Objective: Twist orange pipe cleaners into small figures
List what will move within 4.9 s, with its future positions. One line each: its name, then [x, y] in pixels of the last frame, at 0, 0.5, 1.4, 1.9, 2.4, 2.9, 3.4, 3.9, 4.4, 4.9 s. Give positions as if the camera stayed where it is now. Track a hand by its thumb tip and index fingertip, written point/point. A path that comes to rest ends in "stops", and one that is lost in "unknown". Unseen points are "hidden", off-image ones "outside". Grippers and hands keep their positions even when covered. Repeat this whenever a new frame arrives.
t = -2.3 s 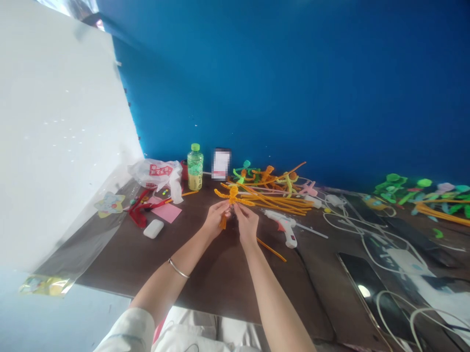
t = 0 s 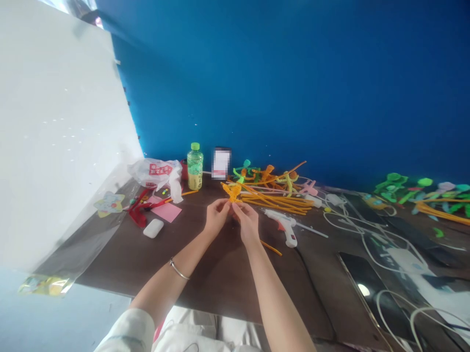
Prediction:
left hand: [231, 203]/[231, 202] [232, 202]/[232, 202] [228, 206]/[226, 209] [231, 205]/[236, 213] [232, 205]/[235, 209] [230, 203]/[230, 207] [228, 208]/[225, 210] [236, 209]/[235, 206] [235, 205]/[235, 210] [230, 205]/[230, 206]

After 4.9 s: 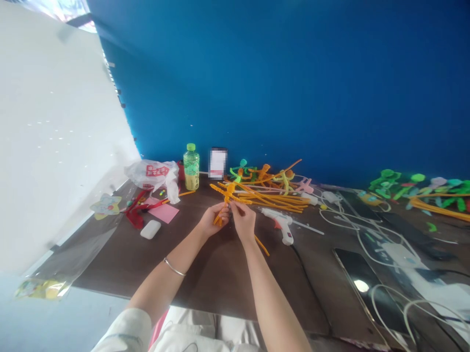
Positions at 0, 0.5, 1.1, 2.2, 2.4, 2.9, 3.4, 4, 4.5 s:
left hand: [226, 205]/[226, 206] [226, 211]/[219, 212] [231, 209]/[229, 204] [226, 211]/[219, 213] [227, 208]/[223, 212] [229, 206]/[228, 211] [228, 201]/[228, 207] [229, 206]/[229, 214] [231, 210]/[232, 211]

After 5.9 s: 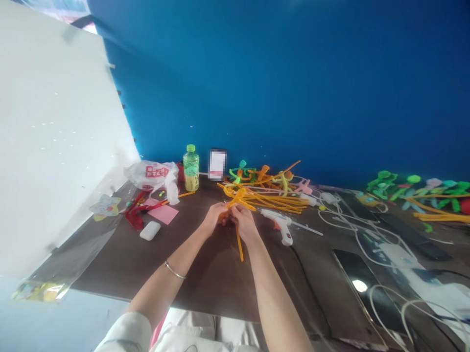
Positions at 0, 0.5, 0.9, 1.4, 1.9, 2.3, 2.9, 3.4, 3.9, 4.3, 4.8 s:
left hand: [228, 208]/[227, 210] [226, 206]/[227, 214] [226, 205]/[226, 209] [226, 213]/[220, 214] [231, 212]/[228, 210] [229, 206]/[229, 211] [225, 207]/[227, 213] [232, 206]/[230, 212] [228, 203]/[225, 212] [225, 211]/[216, 215] [228, 205]/[229, 210]

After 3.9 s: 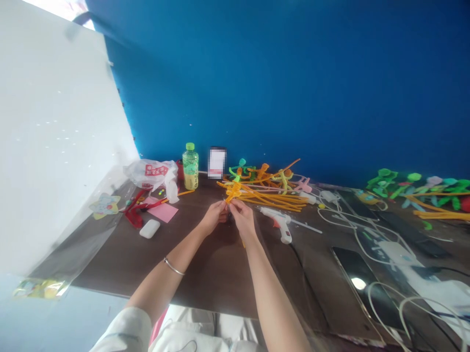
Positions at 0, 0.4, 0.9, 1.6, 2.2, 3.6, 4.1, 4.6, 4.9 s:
left hand: [228, 201]/[224, 210] [224, 209]/[216, 213] [227, 203]/[229, 208] [226, 201]/[227, 202] [226, 205]/[225, 207] [225, 199]/[225, 206] [225, 209]/[216, 214] [231, 207]/[230, 205] [228, 202]/[229, 206]

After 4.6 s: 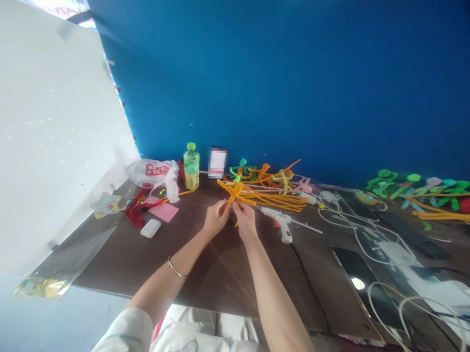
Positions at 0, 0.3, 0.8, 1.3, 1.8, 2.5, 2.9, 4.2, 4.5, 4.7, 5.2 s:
orange pipe cleaner figure: [233, 197] [232, 196] [230, 198] [233, 197] [233, 196] [232, 197] [231, 195] [223, 192] [233, 197] stops
left hand: [231, 207]/[231, 205] [229, 202]/[229, 206] [227, 209]/[221, 212] [231, 206]/[230, 202] [228, 202]/[227, 207] [229, 205]/[229, 203] [225, 204]/[229, 200] [225, 200]/[225, 200] [231, 206]/[232, 206] [231, 208]/[231, 208] [233, 208]/[231, 211]
right hand: [232, 201]/[230, 200] [231, 203]/[230, 200] [230, 206]/[226, 205] [232, 202]/[229, 199] [233, 202]/[231, 200] [230, 203]/[228, 201] [230, 204]/[229, 205] [236, 202]/[237, 201] [241, 201]/[240, 201] [238, 201]/[235, 204] [240, 200]/[239, 205]

